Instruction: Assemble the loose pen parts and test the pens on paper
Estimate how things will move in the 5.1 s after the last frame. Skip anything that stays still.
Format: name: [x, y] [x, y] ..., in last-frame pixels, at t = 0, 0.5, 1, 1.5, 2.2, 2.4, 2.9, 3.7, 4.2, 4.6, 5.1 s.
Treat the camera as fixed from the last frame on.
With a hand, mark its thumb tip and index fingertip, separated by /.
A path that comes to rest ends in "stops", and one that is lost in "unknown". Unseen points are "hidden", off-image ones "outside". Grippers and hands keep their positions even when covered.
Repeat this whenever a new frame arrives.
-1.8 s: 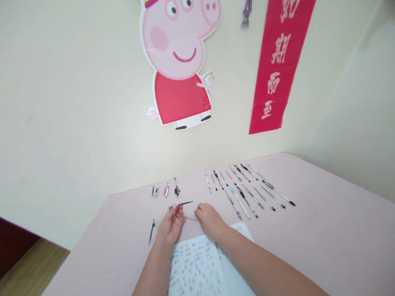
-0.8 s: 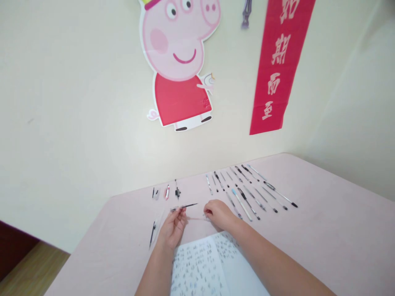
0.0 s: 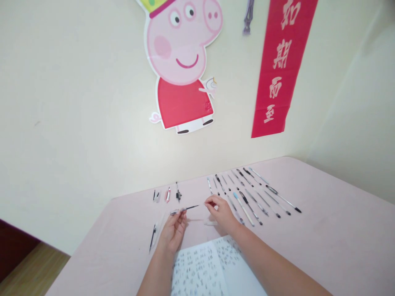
translucent pen barrel: [210, 204] [209, 206] [208, 208] [207, 207] [210, 211] [211, 203] [211, 202] [204, 205] [198, 209] stops
right hand: [207, 205]/[205, 206] [206, 206]/[203, 209] [203, 209]/[201, 208] [203, 209]/[202, 205] [209, 213]/[206, 212] [206, 204]/[208, 205] [208, 200]/[210, 200] [202, 206]/[205, 205] [200, 209]/[200, 206] stops

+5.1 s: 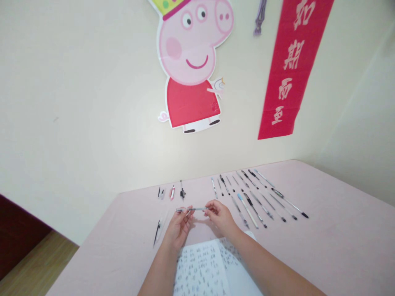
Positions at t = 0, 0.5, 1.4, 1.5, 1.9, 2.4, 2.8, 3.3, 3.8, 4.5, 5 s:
right hand: [203, 210]/[206, 209] [206, 207]/[208, 213] [208, 207]/[211, 217] [208, 206]/[210, 218] [207, 209]/[209, 215] [206, 209]/[209, 215] [207, 207]/[209, 217] [207, 208]/[209, 217] [207, 208]/[209, 218] stops

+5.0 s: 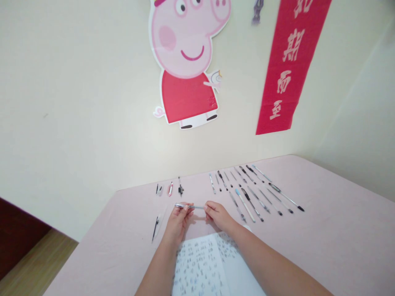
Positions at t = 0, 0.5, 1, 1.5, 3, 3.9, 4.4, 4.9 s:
grey gel pen with black refill: [192, 206] [192, 206] [199, 205] [219, 206] [240, 230] [241, 229] [236, 227] [237, 229]
left hand: [189, 206]/[187, 205] [189, 206]/[187, 204] [195, 211]/[194, 203] [201, 215]/[200, 210] [215, 241]/[216, 243] [215, 244]/[220, 240] stops
right hand: [203, 206]/[207, 215] [201, 213]/[200, 202] [206, 210]/[205, 211] [214, 206]/[214, 209] [230, 239]/[228, 240] [230, 238]/[229, 240] [230, 240]/[226, 240] [230, 240]/[226, 240]

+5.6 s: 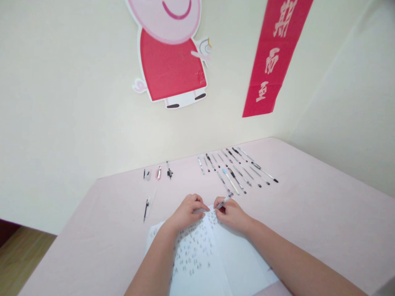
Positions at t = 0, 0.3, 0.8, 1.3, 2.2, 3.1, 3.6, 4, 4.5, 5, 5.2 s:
grey gel pen with black refill: [224, 201] [224, 201] [225, 201] [225, 201] [225, 200] [226, 197] [231, 209] [222, 211] [220, 208] [213, 200] [211, 198]
left hand: [203, 215]/[210, 212] [204, 215]/[210, 211] [203, 215]/[210, 211] [203, 215]/[210, 212] [204, 215]/[210, 212] [204, 215]/[210, 212] [204, 209]/[209, 207] [223, 236]/[228, 210] [224, 227]/[226, 209] [218, 221]/[218, 203] [216, 219]/[217, 202]
right hand: [218, 212]/[215, 212] [218, 211]/[215, 212] [219, 211]/[215, 212] [219, 212]/[216, 212] [220, 209]/[217, 211] [218, 204]/[217, 205] [217, 203]/[213, 199] [221, 207]/[213, 198] [222, 207]/[212, 191] [220, 204]/[211, 191] [219, 203]/[212, 194]

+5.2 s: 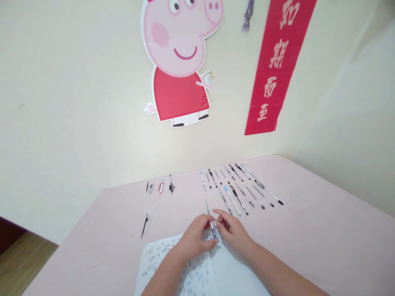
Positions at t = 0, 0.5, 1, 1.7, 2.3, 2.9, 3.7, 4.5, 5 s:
grey gel pen with black refill: [210, 219] [207, 210] [206, 208] [197, 187] stops
left hand: [215, 243]/[216, 223] [209, 237]/[215, 217] [208, 234]/[211, 214] [192, 224]/[199, 213] [192, 225]/[199, 214] [192, 225]/[199, 217] [194, 225]/[200, 220] [180, 193]/[178, 186] [182, 194]/[181, 190]
right hand: [218, 224]/[212, 213] [214, 236]/[206, 232] [212, 228]/[207, 226] [198, 199]/[198, 200] [199, 193]/[197, 194] [201, 207]/[201, 210] [203, 221]/[203, 222] stops

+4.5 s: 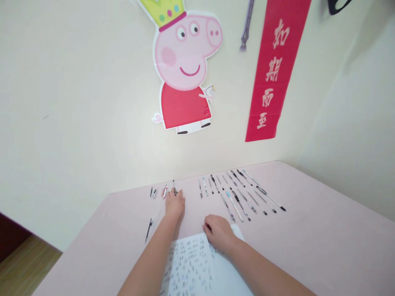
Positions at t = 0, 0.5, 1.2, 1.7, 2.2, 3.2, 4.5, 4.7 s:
white pen barrel with black grip: [175, 188] [181, 190] [189, 200] [182, 194] [177, 212] [170, 213] stops
black ink refill: hidden hidden [190, 202] [191, 205] [191, 205] hidden [202, 201] [201, 201]
left hand: [183, 197]/[182, 190] [186, 199]/[184, 195] [183, 205]/[186, 200] [185, 203]/[187, 199] [183, 216]/[183, 216] [175, 213]/[175, 211] stops
right hand: [206, 226]/[207, 229] [206, 225]/[207, 228] [206, 225]/[207, 228] [206, 225]/[208, 228] [208, 222]/[207, 225] [180, 214]/[182, 214] [207, 199]/[207, 198] [207, 199]/[208, 198]

